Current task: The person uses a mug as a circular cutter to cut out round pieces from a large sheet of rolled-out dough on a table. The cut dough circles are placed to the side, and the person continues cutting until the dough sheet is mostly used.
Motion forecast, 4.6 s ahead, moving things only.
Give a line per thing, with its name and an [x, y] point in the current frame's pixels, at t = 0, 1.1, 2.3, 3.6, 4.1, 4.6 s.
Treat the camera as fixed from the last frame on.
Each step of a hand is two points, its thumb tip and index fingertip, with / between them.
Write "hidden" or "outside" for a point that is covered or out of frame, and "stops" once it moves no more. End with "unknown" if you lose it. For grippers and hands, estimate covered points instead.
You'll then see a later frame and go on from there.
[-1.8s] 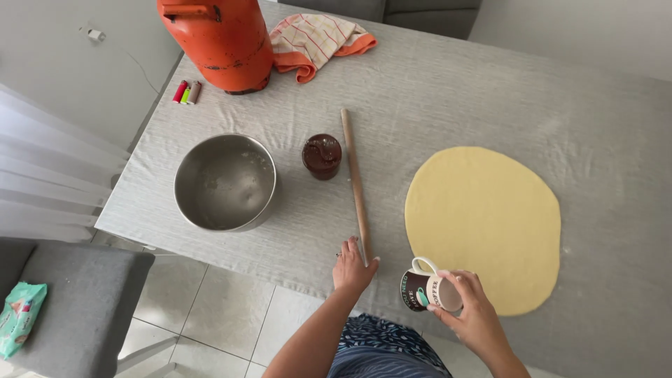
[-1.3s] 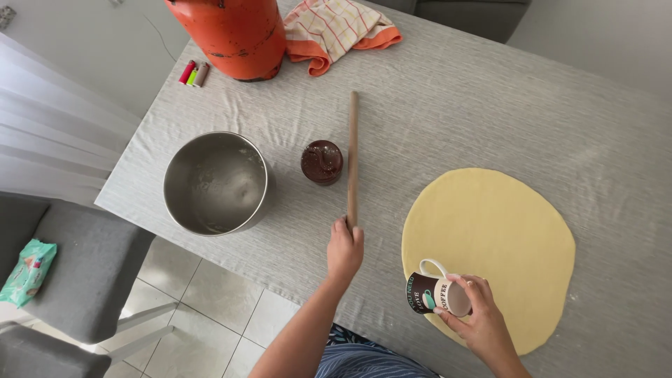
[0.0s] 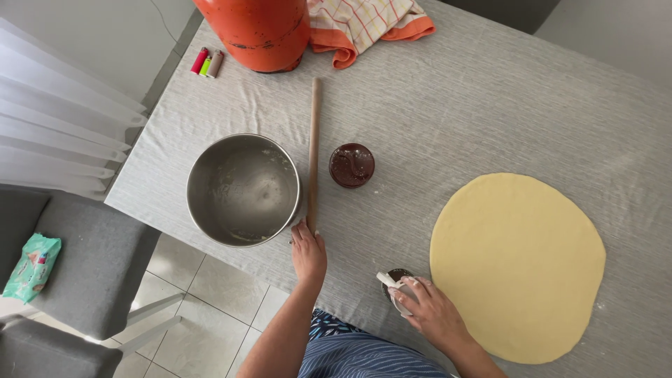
brown flour jar: [352, 168] [354, 179] [382, 231] [391, 237] [357, 212] [336, 193]
round brown jar lid: [352, 165] [349, 165] [324, 240] stops
left hand: [315, 235]/[303, 218] [373, 199]/[338, 157] [372, 258]/[359, 211] [386, 270]/[385, 221] [366, 234]/[341, 195] [350, 211]/[313, 182]
right hand: [409, 315]/[393, 290] [419, 257]/[410, 246] [382, 258]/[382, 257] [387, 248]/[384, 248] [412, 224]/[409, 218] [414, 225]/[404, 219]

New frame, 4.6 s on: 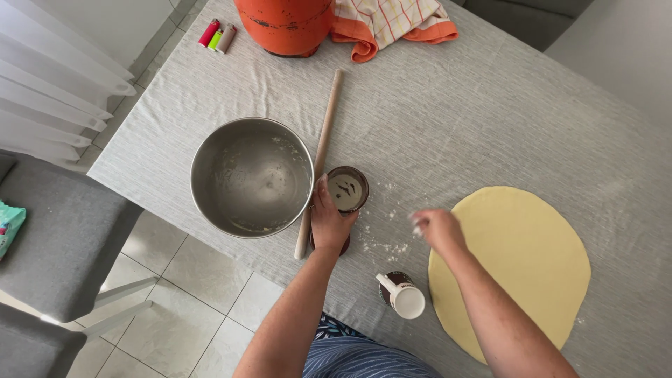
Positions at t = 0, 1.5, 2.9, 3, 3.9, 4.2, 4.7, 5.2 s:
brown and white coffee mug: [403, 296] [403, 294] [424, 247] [453, 261] [444, 262] [444, 265] [442, 261] [459, 270]
left hand: [358, 209]/[323, 175] [331, 262]/[338, 243] [344, 264]/[354, 264] [352, 266]/[361, 270] [371, 271]/[377, 275] [379, 269]/[387, 274] [376, 271]/[386, 275] [385, 266]/[397, 263]
right hand: [420, 229]/[410, 222] [399, 310]/[395, 272] [422, 271]/[438, 238] [449, 283]/[469, 251] [439, 279]/[461, 256] [438, 280]/[459, 258] [438, 272]/[450, 252] [454, 280]/[484, 265]

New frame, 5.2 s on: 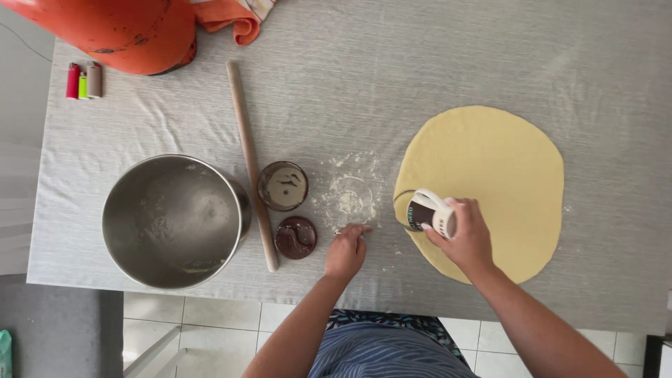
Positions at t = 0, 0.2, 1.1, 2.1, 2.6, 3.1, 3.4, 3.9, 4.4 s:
brown and white coffee mug: [430, 215] [457, 233] [398, 273] stops
round dough piece: [403, 207] [403, 207] [414, 206] [524, 253] [514, 243] [632, 132] [650, 64] [658, 35] outside
left hand: [360, 241]/[370, 234] [375, 232]/[379, 220] [416, 208]/[398, 209] [503, 247]/[506, 234] [506, 238]/[501, 230] [509, 224]/[512, 223] [496, 229]/[501, 228] [485, 230]/[492, 230] [508, 220]/[515, 220]
right hand: [428, 229]/[449, 204] [448, 249]/[480, 227] [451, 282]/[446, 268] [522, 260]/[529, 258] [526, 242]/[519, 230] [644, 131]/[642, 125] [664, 61]/[664, 55] outside outside

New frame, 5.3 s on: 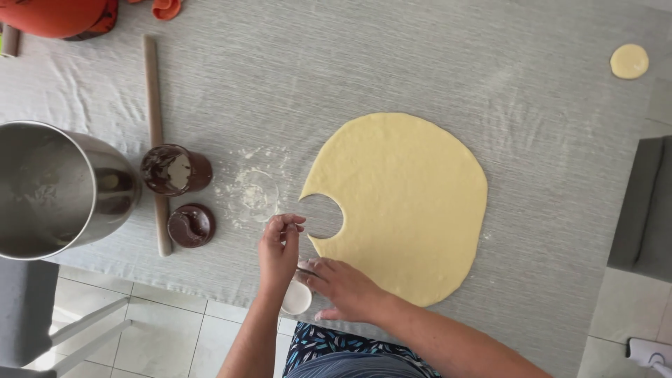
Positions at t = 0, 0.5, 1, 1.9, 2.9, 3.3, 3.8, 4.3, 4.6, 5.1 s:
brown and white coffee mug: [298, 290] [301, 283] [342, 171] [333, 177] [325, 178] [317, 176] [355, 182] [286, 273] [293, 274] [288, 266]
round dough piece: hidden hidden hidden hidden hidden hidden [298, 179] [308, 178] [317, 181] [343, 195]
triangular dough scrap: hidden hidden hidden [281, 189] [281, 189] [295, 189] [272, 194] [257, 193] stops
left hand: [290, 227]/[302, 224] [256, 235]/[266, 229] [279, 242]/[269, 224] [280, 240]/[270, 224] [280, 242]/[270, 225] [302, 201]/[296, 188] [269, 203]/[267, 197] [304, 181]/[298, 161] [322, 187]/[307, 171] [346, 195]/[342, 180]
right hand: [320, 319]/[297, 275] [302, 311]/[282, 277] [330, 194]/[337, 151] [333, 198]/[325, 160] [326, 195]/[315, 162] [321, 198]/[309, 159] [344, 200]/[372, 163] [302, 295]/[274, 266] [298, 295]/[273, 264] [359, 228]/[362, 212]

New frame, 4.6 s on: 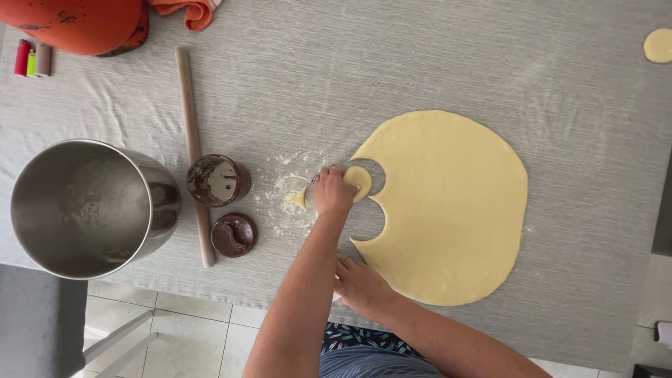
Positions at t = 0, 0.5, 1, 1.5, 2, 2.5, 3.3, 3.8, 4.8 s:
brown and white coffee mug: [338, 277] [334, 270] [334, 270] [334, 270] [334, 270] [334, 270] [334, 270] [337, 279] [393, 140]
round dough piece: [357, 183] [393, 196] [523, 179] [623, 59] [622, 34] stops
left hand: [358, 188]/[341, 174] [391, 196]/[383, 181] [476, 205]/[478, 196] [450, 233]/[456, 232] [437, 229]/[443, 229] [440, 229]/[447, 228] [419, 240]/[430, 236] [318, 229]/[328, 220] [330, 248]/[331, 238]
right hand: [344, 298]/[320, 269] [407, 227]/[406, 212] [529, 181]/[525, 176] [625, 61]/[626, 57] [628, 35]/[633, 31] [646, 47]/[655, 34] [459, 199]/[450, 192] [343, 301]/[330, 260] [402, 165]/[394, 121]

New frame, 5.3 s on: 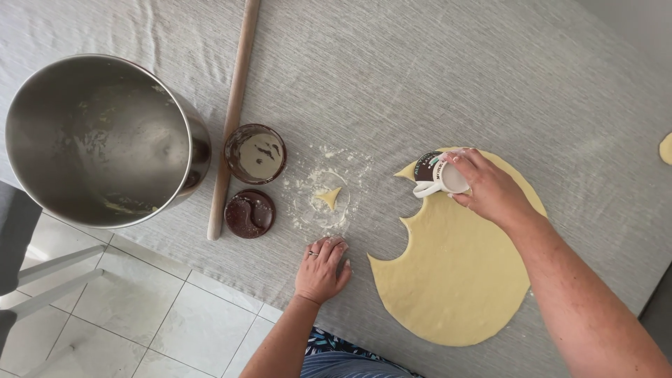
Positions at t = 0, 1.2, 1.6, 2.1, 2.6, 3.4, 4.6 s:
brown and white coffee mug: [440, 173] [435, 177] [432, 176] [428, 170] [427, 171] [491, 202] [535, 344]
round dough piece: hidden hidden hidden hidden hidden [437, 177] [454, 183]
left hand: [346, 264]/[345, 251] [349, 265]/[346, 249] [350, 265]/[346, 250] [348, 264]/[346, 249] [372, 229]/[376, 219] [358, 181]/[366, 156] [435, 172]/[426, 167]
right hand: [454, 200]/[446, 159] [443, 198]/[445, 157] [438, 199]/[448, 157] [428, 194]/[450, 152] [439, 198]/[439, 157] [486, 221]/[533, 204] [539, 358]/[577, 348]

